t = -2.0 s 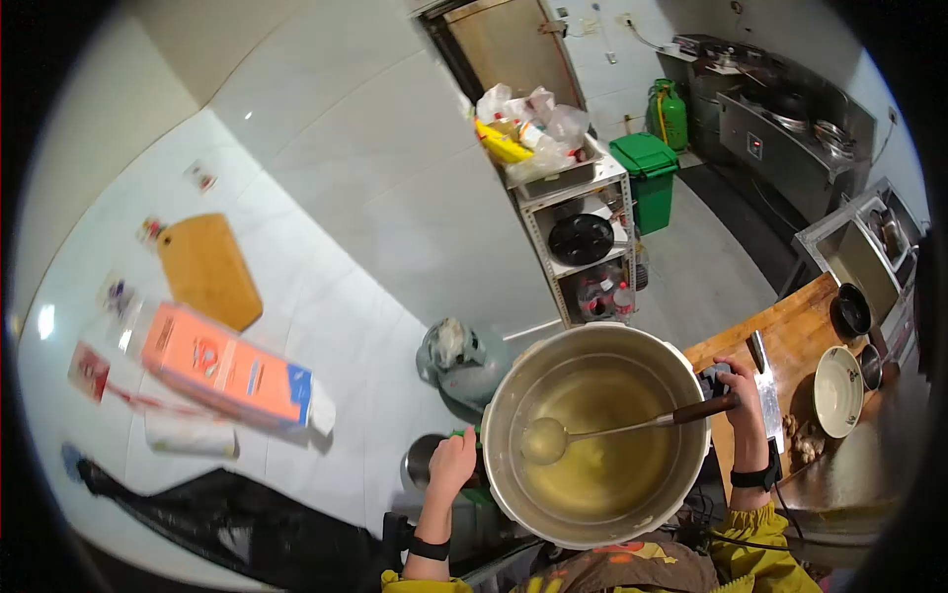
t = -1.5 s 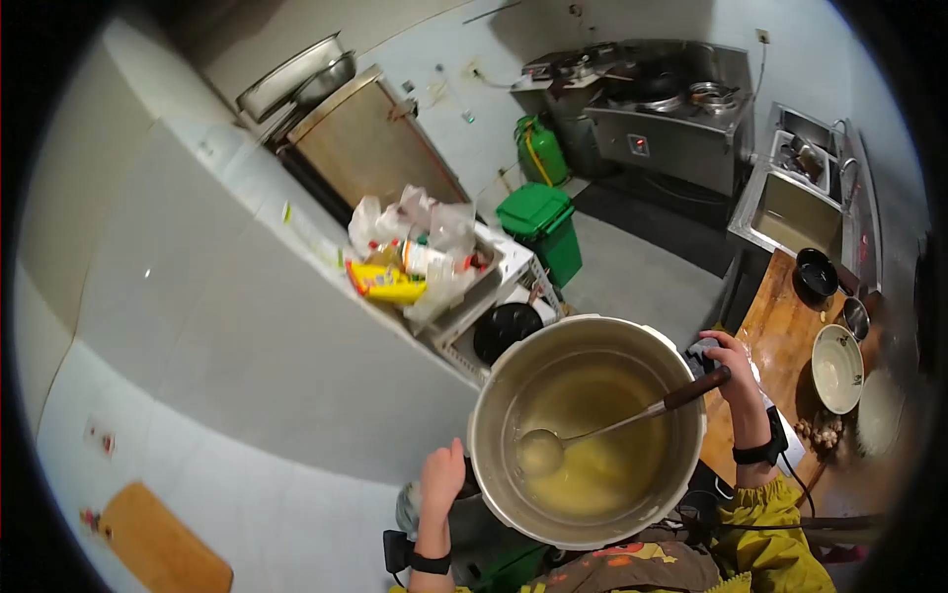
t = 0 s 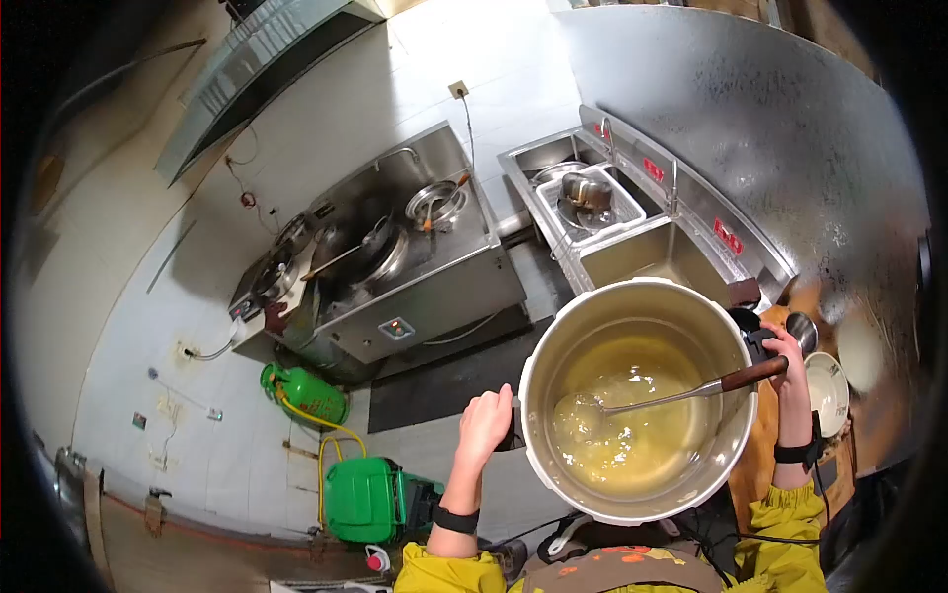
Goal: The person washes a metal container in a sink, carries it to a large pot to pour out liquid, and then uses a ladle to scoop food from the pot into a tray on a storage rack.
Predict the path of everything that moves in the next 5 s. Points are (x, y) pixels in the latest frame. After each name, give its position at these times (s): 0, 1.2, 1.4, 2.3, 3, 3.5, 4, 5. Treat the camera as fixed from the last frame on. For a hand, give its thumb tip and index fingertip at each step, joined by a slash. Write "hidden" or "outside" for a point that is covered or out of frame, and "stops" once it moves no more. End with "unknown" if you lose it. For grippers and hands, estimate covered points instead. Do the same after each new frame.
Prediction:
large metal pressure cooker pot: (638, 402) (634, 305) (637, 301) (626, 304) (631, 310) (634, 312) (636, 310) (638, 305)
long steel ladle with dark brown handle: (674, 397) (658, 348) (660, 346) (646, 323) (681, 314) (751, 378) (754, 393) (755, 404)
left hand: (506, 387)/(499, 408) (568, 260)/(560, 271) (572, 255)/(564, 267) (560, 267)/(552, 278) (559, 270)/(549, 281) (564, 268)/(552, 279) stops
right hand: (766, 343)/(762, 323) (733, 333)/(739, 323) (733, 335)/(739, 326) (676, 320)/(681, 314) (707, 368)/(713, 384) (747, 444)/(753, 450) (751, 448)/(759, 453) (761, 343)/(759, 340)

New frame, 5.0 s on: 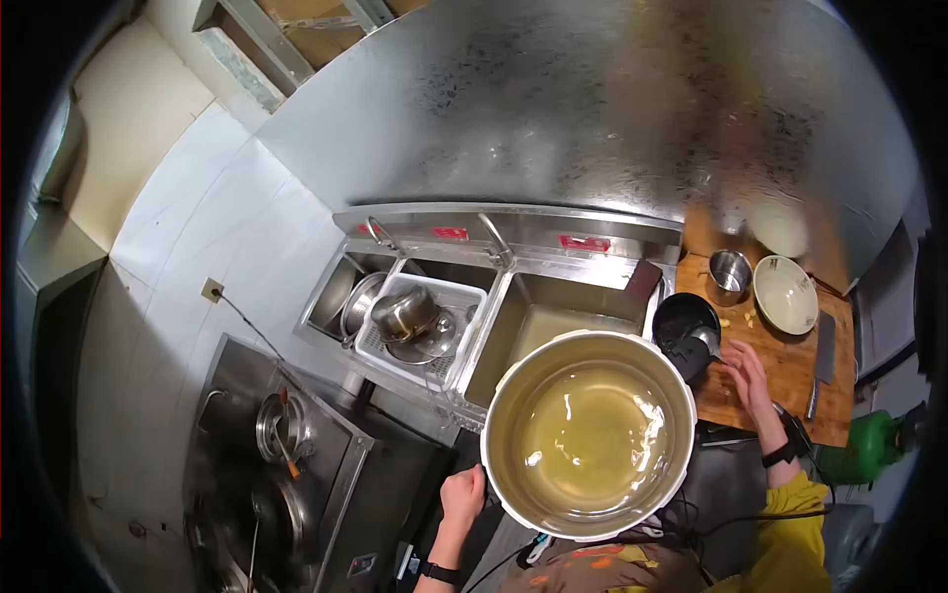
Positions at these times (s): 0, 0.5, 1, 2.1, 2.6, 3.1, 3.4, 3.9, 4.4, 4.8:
large metal pressure cooker pot: (588, 434) (582, 436) (567, 461) (565, 425) (566, 410) (568, 406) (560, 399) (563, 399) (560, 395) (554, 390)
left hand: (480, 467)/(479, 481) (475, 462)/(474, 474) (462, 459)/(469, 464) (482, 412)/(493, 422) (489, 405)/(500, 415) (494, 410)/(503, 420) (488, 403)/(497, 411) (495, 411)/(503, 419) (495, 415)/(504, 423) (491, 408)/(501, 417)
right hand: (745, 356)/(733, 346) (702, 345)/(694, 343) (715, 390)/(715, 391) (708, 343)/(709, 352) (695, 321)/(696, 328) (684, 307)/(685, 315) (682, 304)/(682, 312) (664, 291)/(666, 299) (648, 276)/(650, 286) (646, 278)/(647, 285)

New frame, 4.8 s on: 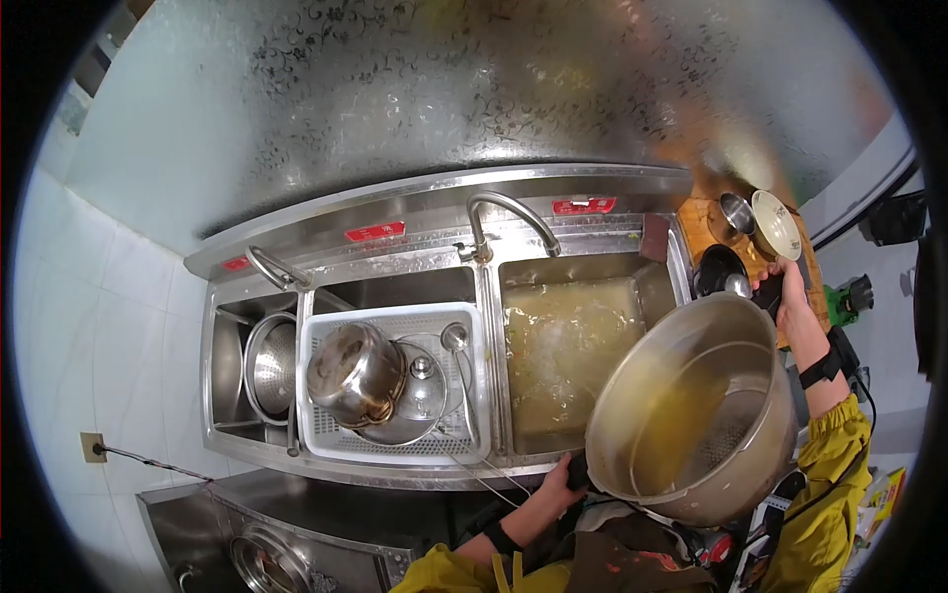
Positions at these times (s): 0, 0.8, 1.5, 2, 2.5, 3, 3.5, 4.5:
right hand: (775, 263)/(775, 269) (765, 258)/(763, 262) (754, 253)/(753, 259) (751, 257)/(750, 260) (748, 256)/(748, 259) (746, 256)/(746, 257) (745, 252)/(743, 257) (738, 248)/(739, 256)

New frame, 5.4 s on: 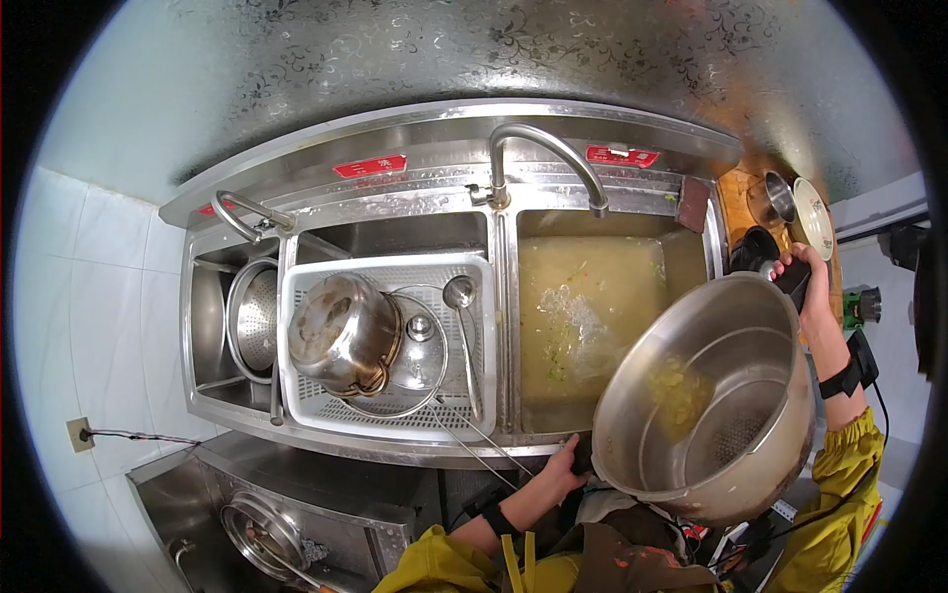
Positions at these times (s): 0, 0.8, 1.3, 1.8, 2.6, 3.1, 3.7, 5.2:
right hand: (799, 243)/(798, 251) (796, 242)/(793, 248) (794, 240)/(793, 247) (793, 237)/(790, 245) (786, 234)/(784, 240) (781, 230)/(780, 237) (776, 229)/(775, 236) (761, 218)/(759, 226)

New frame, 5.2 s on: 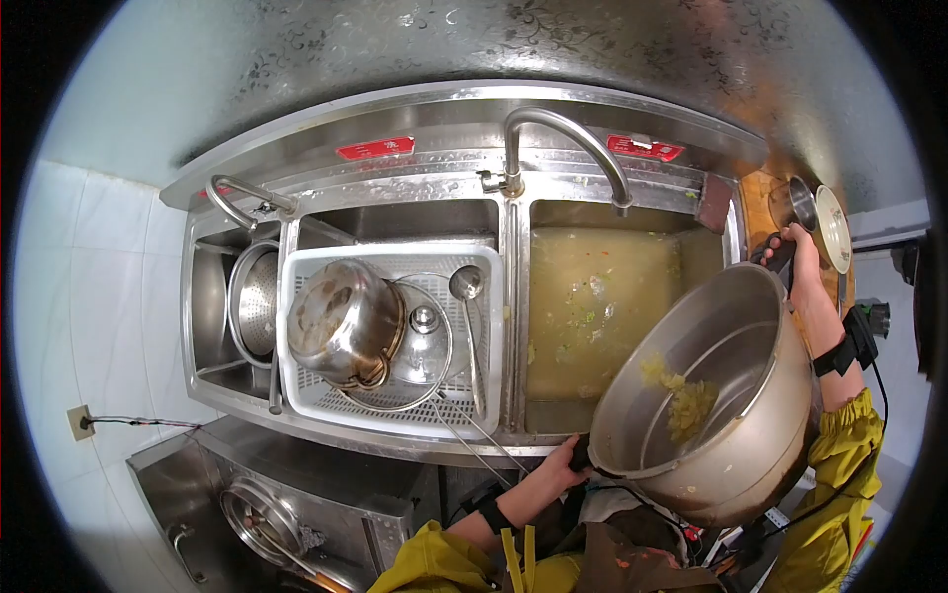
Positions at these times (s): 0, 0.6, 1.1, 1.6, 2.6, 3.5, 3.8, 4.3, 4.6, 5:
large metal pressure cooker pot: (702, 394) (702, 394) (702, 394) (702, 395) (769, 486) (660, 439) (680, 449) (706, 455) (714, 464) (724, 497)
long steel ladle with dark brown handle: (780, 285) (780, 285) (780, 285) (780, 285) (780, 285) (780, 285) (775, 289) (806, 279) (862, 340) (761, 429)
left hand: (574, 432)/(587, 436) (576, 432)/(586, 437) (574, 433)/(585, 440) (575, 432)/(586, 439) (632, 540)/(616, 537) (562, 526)/(554, 522) (585, 537)/(577, 533) (601, 540)/(584, 533) (601, 541)/(579, 532) (608, 552)/(579, 542)
right hand: (787, 227)/(784, 235) (783, 226)/(780, 234) (783, 223)/(780, 230) (782, 225)/(780, 232) (864, 399)/(861, 392) (837, 358)/(848, 344) (830, 342)/(831, 336) (856, 354)/(861, 350) (880, 466)/(883, 463) (810, 524)/(813, 510)

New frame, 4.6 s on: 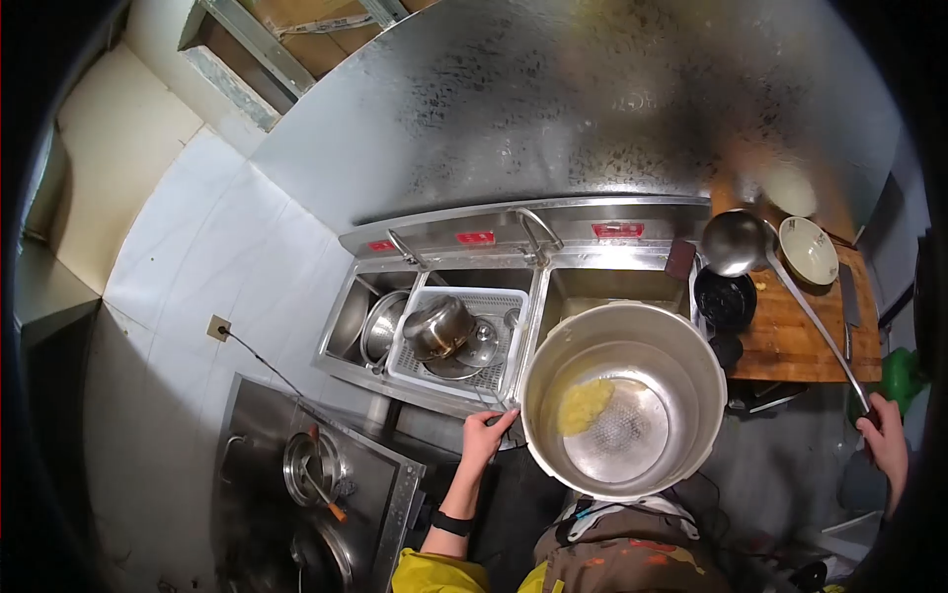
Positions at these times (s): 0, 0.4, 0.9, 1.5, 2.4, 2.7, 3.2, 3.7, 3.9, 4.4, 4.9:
large metal pressure cooker pot: (624, 402) (612, 405) (598, 405) (605, 413) (603, 414) (605, 423) stops
long steel ladle with dark brown handle: (804, 307) (666, 408) (578, 403) (630, 427) (575, 466) (603, 448) (598, 435) (587, 477) (629, 446) (611, 480) (565, 497)
left hand: (513, 412)/(508, 416) (512, 412)/(503, 417) (510, 411)/(502, 415) (511, 424)/(504, 425) (509, 432)/(502, 434) (507, 438)/(501, 439) (509, 438)/(504, 438) (506, 439)/(502, 439) (506, 446)/(502, 446) stops
right hand: (866, 418)/(872, 415) (707, 438)/(719, 434) (602, 441)/(609, 440) (692, 462)/(678, 449) (589, 482)/(595, 491) (645, 474)/(644, 480) (615, 474)/(628, 483) (619, 500)/(613, 504) (679, 499)/(666, 484) (634, 531)/(647, 521) (583, 541)/(595, 542)

